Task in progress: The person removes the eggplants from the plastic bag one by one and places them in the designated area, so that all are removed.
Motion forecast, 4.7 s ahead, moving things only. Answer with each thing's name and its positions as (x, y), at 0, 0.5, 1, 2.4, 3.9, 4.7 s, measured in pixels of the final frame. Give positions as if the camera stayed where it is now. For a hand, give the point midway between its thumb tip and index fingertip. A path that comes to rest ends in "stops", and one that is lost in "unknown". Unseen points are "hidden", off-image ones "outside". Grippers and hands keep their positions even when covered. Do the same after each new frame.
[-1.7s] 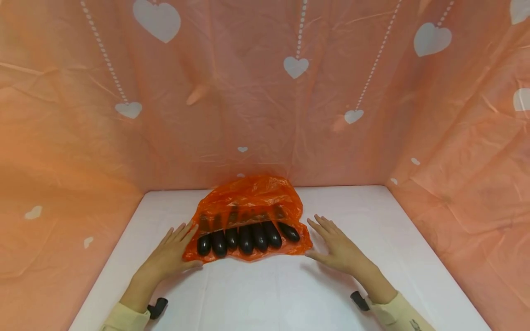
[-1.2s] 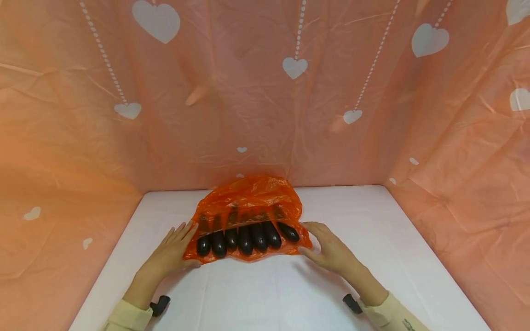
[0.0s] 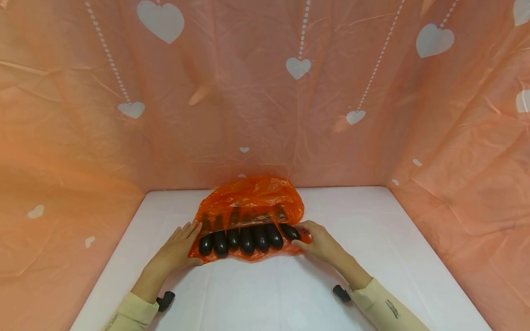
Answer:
slender dark eggplant with brown stem: (287, 229) (287, 229) (285, 229) (289, 229) (309, 235) (326, 221)
right hand: (290, 236) (289, 237) (284, 241) (291, 236) (318, 234) (343, 222)

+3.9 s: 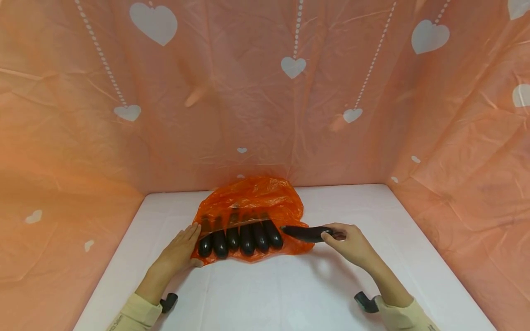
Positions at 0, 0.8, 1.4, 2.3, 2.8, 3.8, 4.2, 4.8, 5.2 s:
slender dark eggplant with brown stem: (308, 234) (325, 220) (330, 217) (321, 220) (316, 225) stops
right hand: (317, 233) (341, 220) (340, 221) (327, 227) (322, 238) (321, 241) (324, 241) (313, 239) (301, 243)

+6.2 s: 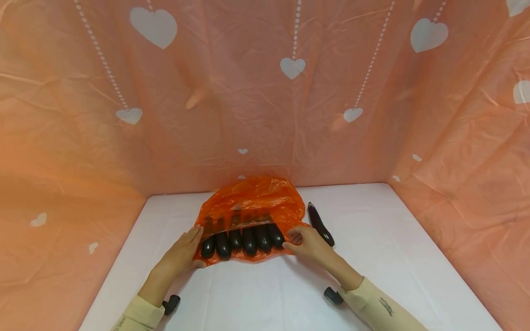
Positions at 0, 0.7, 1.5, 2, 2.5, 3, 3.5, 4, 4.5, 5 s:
dark eggplant with green stem: (275, 234) (275, 234) (275, 233) (276, 234) (278, 235) (283, 236) (291, 238) (297, 239) (302, 236) (317, 220)
right hand: (282, 243) (276, 244) (275, 245) (275, 246) (282, 245) (290, 248) (300, 249) (307, 248) (316, 246) (327, 233)

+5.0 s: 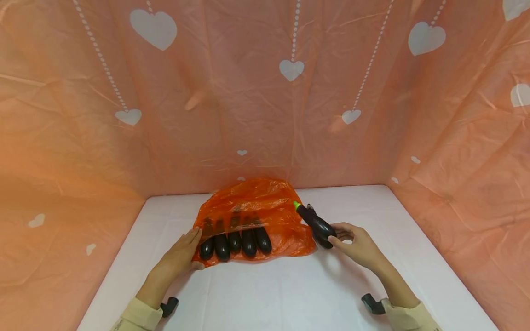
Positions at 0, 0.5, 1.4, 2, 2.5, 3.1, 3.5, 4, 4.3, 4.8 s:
dark eggplant with green stem: (316, 222) (329, 217) (329, 224) stops
right hand: (325, 235) (335, 232) (335, 237) (335, 238) (337, 236) (325, 232) (307, 235) (286, 244) (277, 247) (265, 245)

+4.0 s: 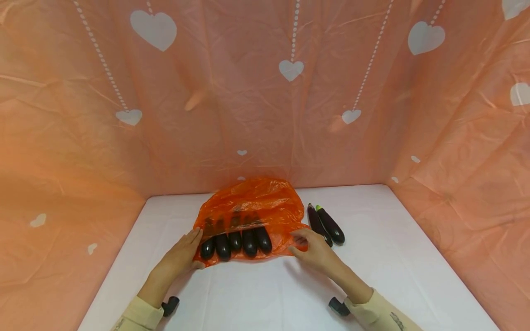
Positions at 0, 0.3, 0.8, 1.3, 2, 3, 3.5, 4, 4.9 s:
dark eggplant with green stem: (263, 238) (263, 238) (263, 238) (263, 238) (263, 238) (273, 237) (281, 240) (289, 243) (310, 233)
right hand: (286, 243) (277, 246) (266, 245) (262, 243) (261, 247) (277, 247) (289, 250) (298, 252) (319, 244)

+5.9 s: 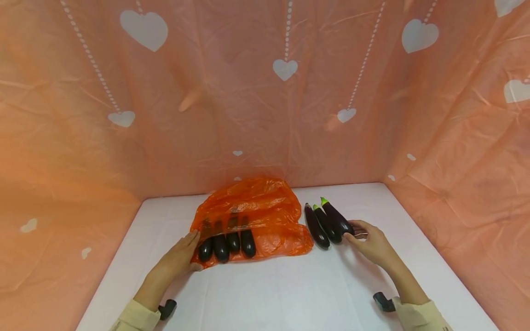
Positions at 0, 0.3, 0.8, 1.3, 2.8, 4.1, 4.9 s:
right hand: (342, 231) (344, 230) (345, 231) (343, 232) (341, 223) (279, 241) (251, 247)

